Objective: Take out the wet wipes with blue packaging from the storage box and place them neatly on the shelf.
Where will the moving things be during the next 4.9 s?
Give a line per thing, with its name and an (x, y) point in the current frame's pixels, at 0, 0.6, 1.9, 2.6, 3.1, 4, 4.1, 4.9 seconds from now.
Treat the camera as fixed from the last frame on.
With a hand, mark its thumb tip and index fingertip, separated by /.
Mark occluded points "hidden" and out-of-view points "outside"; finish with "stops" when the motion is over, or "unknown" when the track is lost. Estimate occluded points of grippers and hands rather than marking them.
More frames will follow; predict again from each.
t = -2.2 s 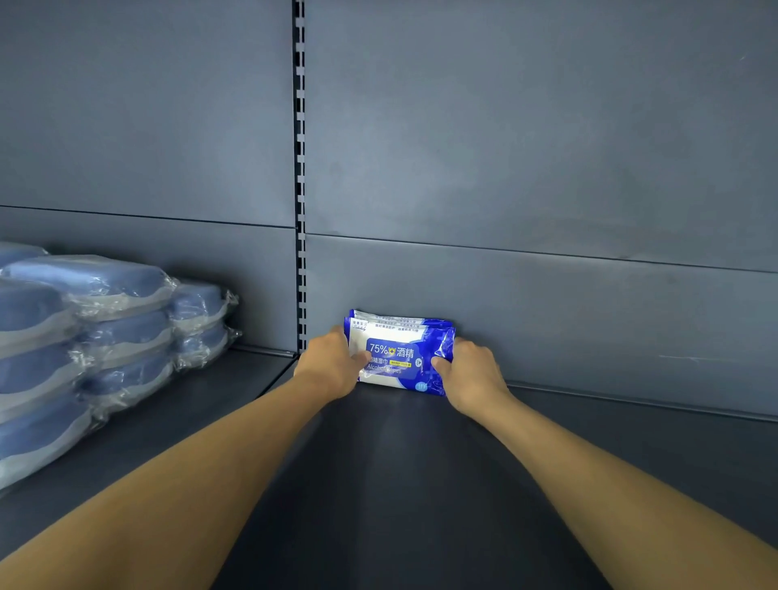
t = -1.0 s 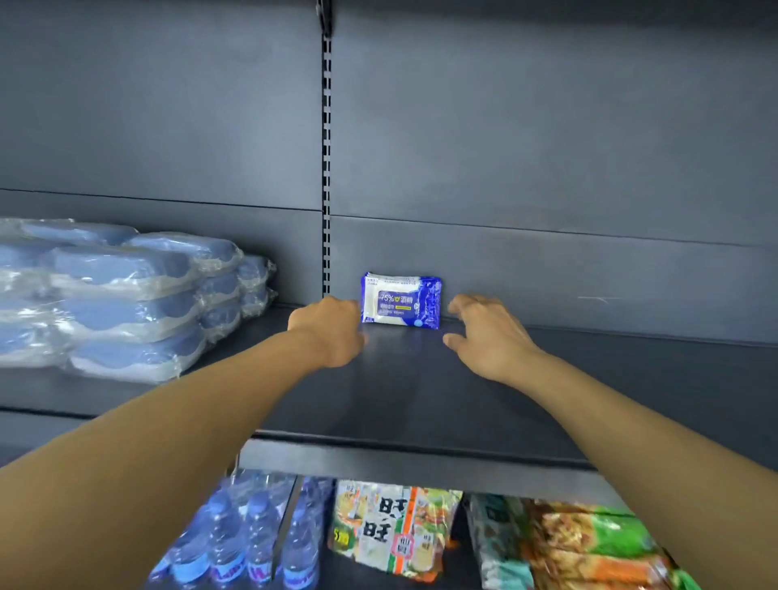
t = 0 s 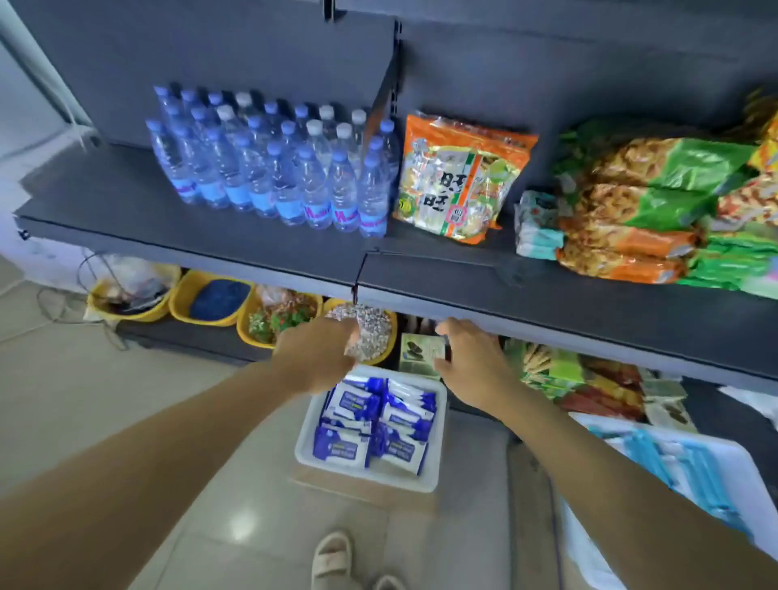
blue and white wet wipes pack: (342, 445) (342, 445) (351, 404) (406, 185) outside outside outside outside
blue and white wet wipes pack: (400, 448) (400, 448) (417, 387) (557, 159) outside outside outside outside
left hand: (355, 350)/(355, 334) (333, 442)/(340, 425) (349, 387)/(355, 369) (365, 160)/(377, 93) outside outside outside outside
right hand: (433, 353)/(437, 327) (407, 449)/(410, 434) (425, 391)/(430, 379) (565, 164)/(579, 149) outside outside outside outside

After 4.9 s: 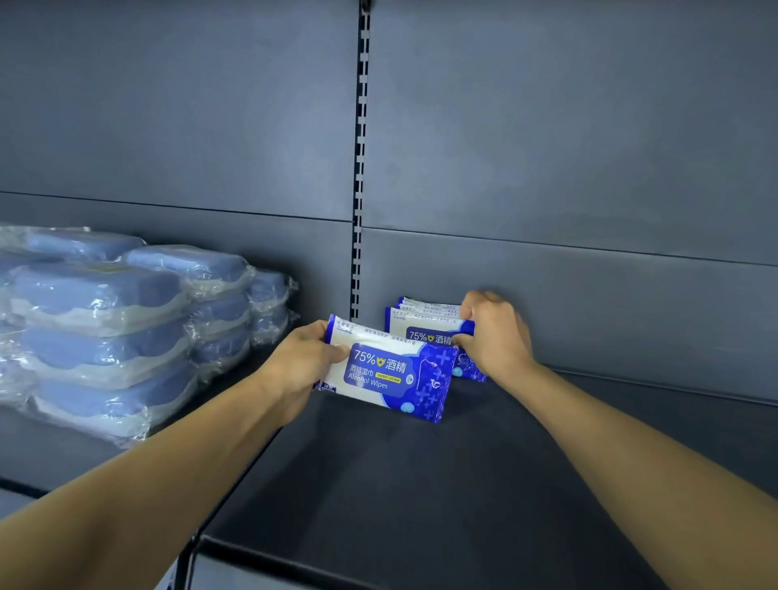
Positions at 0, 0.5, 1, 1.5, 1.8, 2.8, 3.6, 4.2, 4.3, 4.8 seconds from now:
blue and white wet wipes pack: (389, 369) (434, 351) (444, 354) (445, 350) (443, 350) (445, 346) (448, 346) (444, 347) (444, 346) (438, 352)
blue and white wet wipes pack: (433, 336) (437, 317) (446, 317) (447, 316) (445, 314) hidden hidden hidden hidden hidden
left hand: (342, 354)/(355, 340) (394, 335)/(390, 325) (418, 362)/(394, 311) (418, 356)/(398, 297) (413, 361)/(393, 302) (407, 359)/(396, 297) (409, 361)/(399, 296) (401, 362)/(392, 295) (401, 362)/(391, 293) (391, 362)/(375, 320)
right hand: (455, 334)/(468, 315) (505, 323)/(482, 316) (471, 372)/(491, 335) (469, 370)/(491, 335) (477, 371)/(497, 339) (478, 378)/(493, 338) (477, 373)/(499, 337) (475, 372)/(499, 342) (476, 371)/(501, 339) (488, 370)/(507, 329)

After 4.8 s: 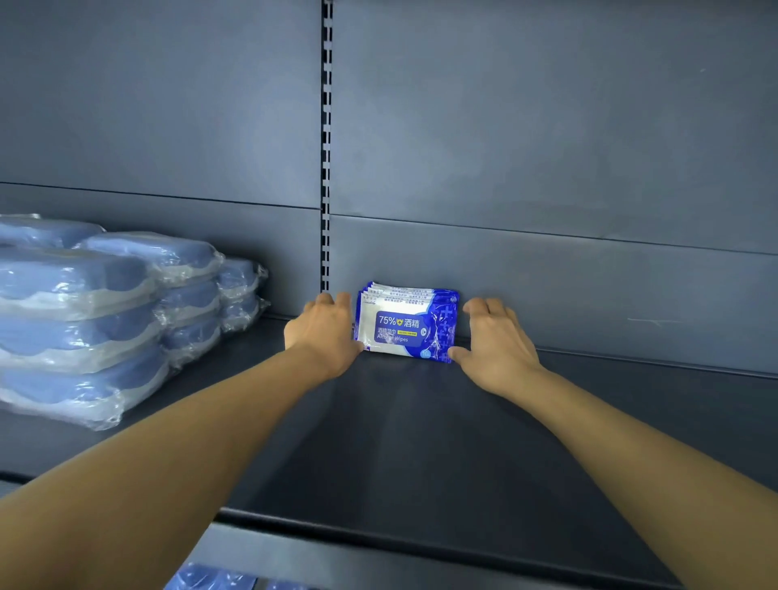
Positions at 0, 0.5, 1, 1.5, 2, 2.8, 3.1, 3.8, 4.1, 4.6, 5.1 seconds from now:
blue and white wet wipes pack: hidden hidden hidden outside outside outside outside hidden outside (267, 429) (313, 397)
blue and white wet wipes pack: hidden hidden hidden outside outside outside outside outside outside (459, 379) (408, 365)
left hand: (361, 342)/(345, 303) (319, 457)/(313, 403) outside outside outside outside outside outside outside (241, 376)/(265, 372) (293, 368)/(309, 365)
right hand: (451, 345)/(467, 307) (436, 464)/(464, 399) outside outside outside outside outside outside outside (482, 355)/(484, 364) (411, 353)/(415, 342)

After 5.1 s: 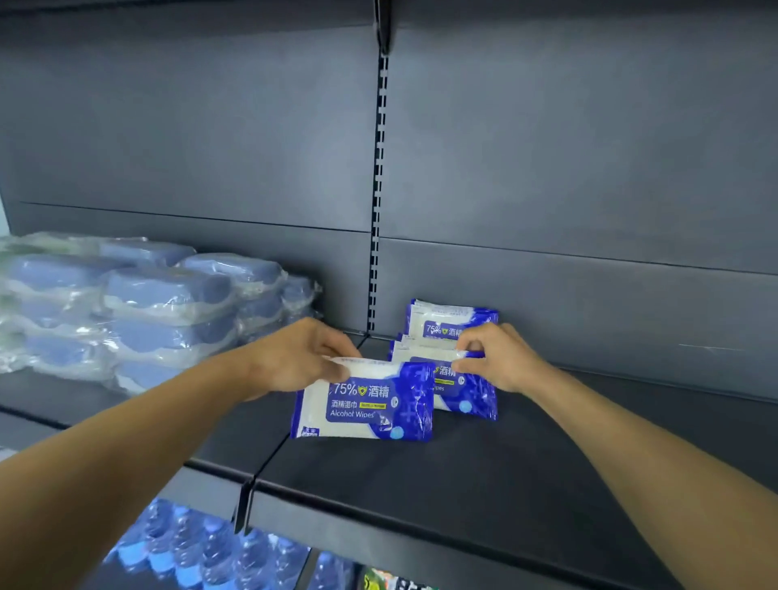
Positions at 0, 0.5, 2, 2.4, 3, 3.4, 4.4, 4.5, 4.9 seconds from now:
blue and white wet wipes pack: (365, 399) (425, 385) (449, 355) (452, 352) (449, 354) stops
blue and white wet wipes pack: (447, 378) (486, 381) (452, 325) (454, 322) (451, 325) (449, 324) hidden hidden hidden
left hand: (346, 375)/(360, 373) (405, 359)/(409, 352) (426, 377)/(411, 301) (422, 368)/(409, 326) (421, 365)/(408, 328) (420, 367)/(402, 326) (378, 387)/(375, 367) (371, 411)/(371, 391) outside
right hand: (450, 367)/(455, 358) (491, 360)/(471, 346) (470, 380)/(492, 315) (485, 374)/(496, 330) (468, 354)/(480, 353) (477, 357)/(496, 352) (491, 403)/(499, 370) (490, 434)/(503, 398) outside

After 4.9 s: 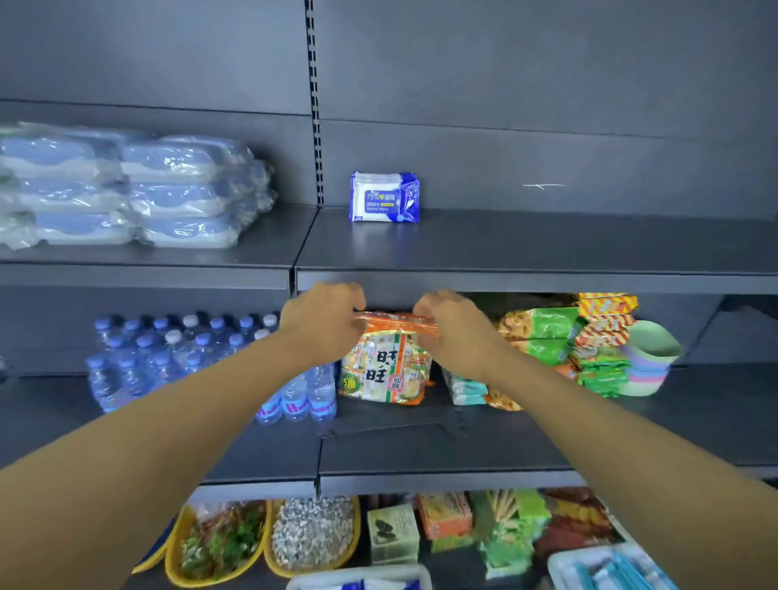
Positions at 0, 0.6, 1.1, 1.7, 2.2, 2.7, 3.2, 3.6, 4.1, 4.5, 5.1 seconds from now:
blue and white wet wipes pack: hidden outside outside outside outside (358, 572) (402, 397) (381, 239) (362, 197) (355, 188) (388, 185)
blue and white wet wipes pack: hidden outside outside outside outside (426, 529) (477, 384) (450, 259) (405, 219) (391, 197) (389, 209)
left hand: (358, 316)/(359, 306) (344, 582)/(339, 575) outside outside outside (339, 543)/(327, 532) (357, 388)/(361, 377) (354, 251)/(361, 236) (350, 227)/(364, 206) (365, 204)/(356, 193) (370, 226)/(352, 201)
right hand: (413, 331)/(415, 311) (411, 571)/(411, 550) outside outside outside (433, 526)/(439, 523) (483, 378)/(498, 385) (454, 259)/(459, 250) (412, 212)/(419, 203) (396, 192)/(400, 176) (407, 216)/(421, 191)

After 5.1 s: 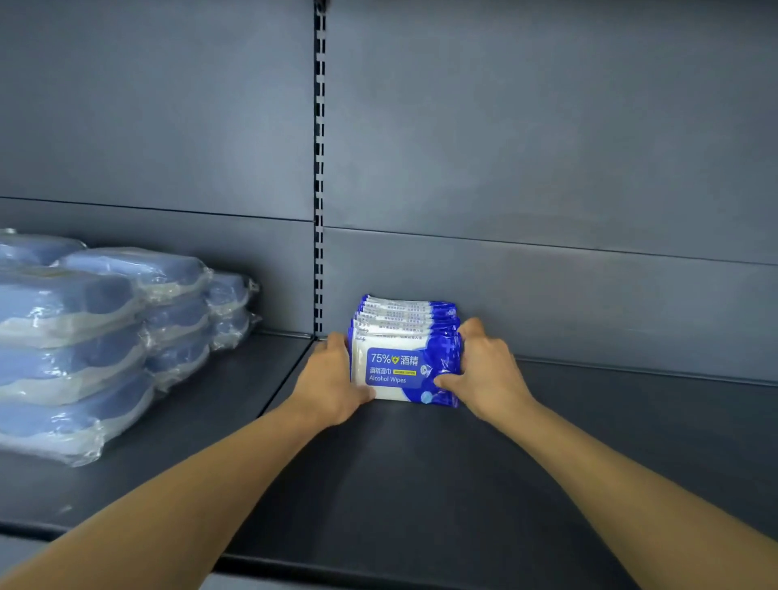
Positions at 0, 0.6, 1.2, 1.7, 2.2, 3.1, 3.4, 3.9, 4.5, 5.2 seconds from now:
left hand: (373, 389)/(352, 346) (372, 380)/(350, 342) (371, 386)/(352, 347) (358, 381)/(336, 342) (305, 458)/(307, 424) outside outside outside outside outside
right hand: (436, 379)/(460, 340) (437, 376)/(458, 354) (438, 380)/(460, 355) (453, 383)/(477, 338) (429, 489)/(464, 416) outside outside outside outside outside

